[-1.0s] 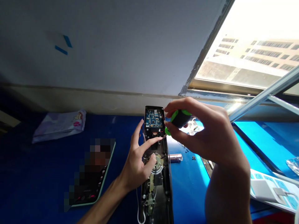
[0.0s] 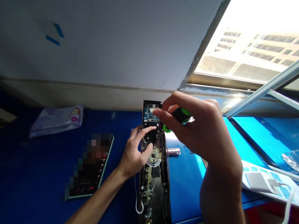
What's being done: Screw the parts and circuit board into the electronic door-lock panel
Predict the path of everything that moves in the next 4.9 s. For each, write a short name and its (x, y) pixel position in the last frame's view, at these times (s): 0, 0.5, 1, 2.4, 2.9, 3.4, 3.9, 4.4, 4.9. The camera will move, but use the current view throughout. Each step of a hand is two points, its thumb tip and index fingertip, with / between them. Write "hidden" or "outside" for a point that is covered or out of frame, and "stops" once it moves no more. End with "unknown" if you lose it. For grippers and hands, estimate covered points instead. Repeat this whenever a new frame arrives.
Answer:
green and black screwdriver: (178, 116) (182, 119) (184, 118) (184, 117) (184, 118) (184, 118) stops
right hand: (154, 113)/(164, 119) (174, 119)/(161, 109) (173, 115)/(163, 111) (169, 119)/(167, 114) (166, 119)/(166, 109) (173, 120)/(164, 105) (173, 122)/(165, 109) (178, 123)/(165, 103) (177, 123)/(165, 107)

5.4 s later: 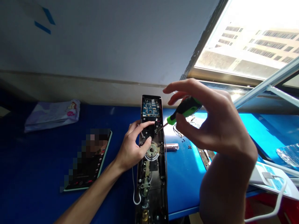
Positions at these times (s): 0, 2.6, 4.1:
green and black screwdriver: (183, 110) (219, 116) (161, 113)
right hand: (177, 119)/(160, 97) (211, 117)/(205, 107) (150, 117)/(144, 112)

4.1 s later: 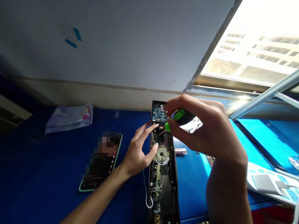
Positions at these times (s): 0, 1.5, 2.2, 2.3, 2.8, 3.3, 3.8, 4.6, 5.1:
green and black screwdriver: (179, 118) (186, 120) (186, 121) (186, 121) (188, 120) (190, 121) (189, 122) (189, 120) (192, 118)
right hand: (168, 122)/(164, 118) (177, 119)/(164, 102) (176, 122)/(165, 116) (168, 120)/(170, 125) (176, 116)/(162, 113) (167, 120)/(174, 130) (181, 124)/(165, 114) (174, 123)/(170, 117) (173, 119)/(172, 123)

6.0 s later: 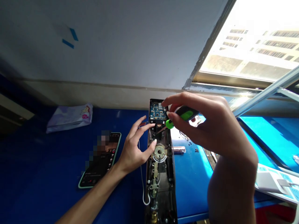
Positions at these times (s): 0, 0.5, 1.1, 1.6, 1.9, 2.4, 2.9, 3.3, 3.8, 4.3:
green and black screwdriver: (181, 116) (192, 114) (221, 120) (230, 121) (231, 121) (223, 103) (188, 103) (186, 104) (190, 106) (192, 114)
left hand: (153, 140)/(154, 126) (155, 138)/(156, 138) (182, 132)/(180, 138) unknown
right hand: (171, 116)/(162, 110) (186, 118)/(182, 105) (214, 122)/(206, 115) (223, 123)/(214, 117) (224, 123)/(216, 118) (213, 104)/(216, 87) (180, 106)/(178, 99) (176, 105)/(176, 100) (175, 103)/(187, 107) (168, 111)/(179, 119)

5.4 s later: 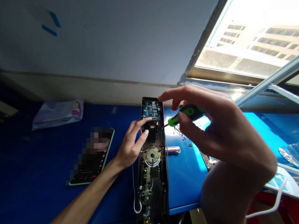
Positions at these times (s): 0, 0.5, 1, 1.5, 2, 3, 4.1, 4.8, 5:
green and black screwdriver: (184, 114) (184, 111) (187, 109) (186, 110) (186, 111) (186, 109) (188, 109) (186, 110) (186, 109)
left hand: (147, 131)/(151, 119) (147, 130)/(151, 120) (147, 130)/(151, 120) (146, 131)/(150, 119) (145, 129)/(149, 118) (145, 131)/(149, 119) (151, 136)/(155, 125) stops
right hand: (179, 114)/(157, 104) (173, 110)/(157, 100) (171, 106)/(165, 105) (165, 106)/(166, 108) (166, 110)/(169, 113) (171, 110)/(166, 100) (175, 114)/(165, 94) (169, 111)/(169, 105) (176, 115)/(166, 97)

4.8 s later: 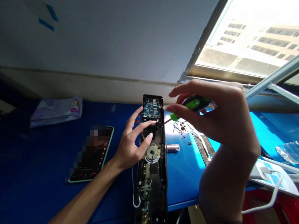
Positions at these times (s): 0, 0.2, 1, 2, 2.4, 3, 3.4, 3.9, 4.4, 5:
green and black screwdriver: (187, 107) (187, 106) (187, 105) (209, 97) (227, 98) (218, 110) (219, 109) (218, 109) (208, 93) (164, 83)
small screw: hidden hidden (161, 125) (156, 130) hidden hidden hidden hidden hidden hidden
left hand: (151, 134)/(155, 123) (150, 134)/(155, 123) (150, 134)/(155, 123) (152, 132)/(154, 132) (175, 123)/(178, 124) (173, 121)/(175, 125) (173, 124)/(176, 129) (177, 124)/(179, 128) (146, 130)/(148, 117) (143, 136)/(143, 116)
right hand: (170, 108)/(170, 103) (177, 113)/(167, 94) (170, 107)/(169, 97) (196, 98)/(203, 75) (217, 102)/(214, 81) (214, 110)/(205, 99) (216, 109)/(207, 98) (211, 111)/(203, 100) (193, 95)/(206, 71) (155, 86)/(156, 75)

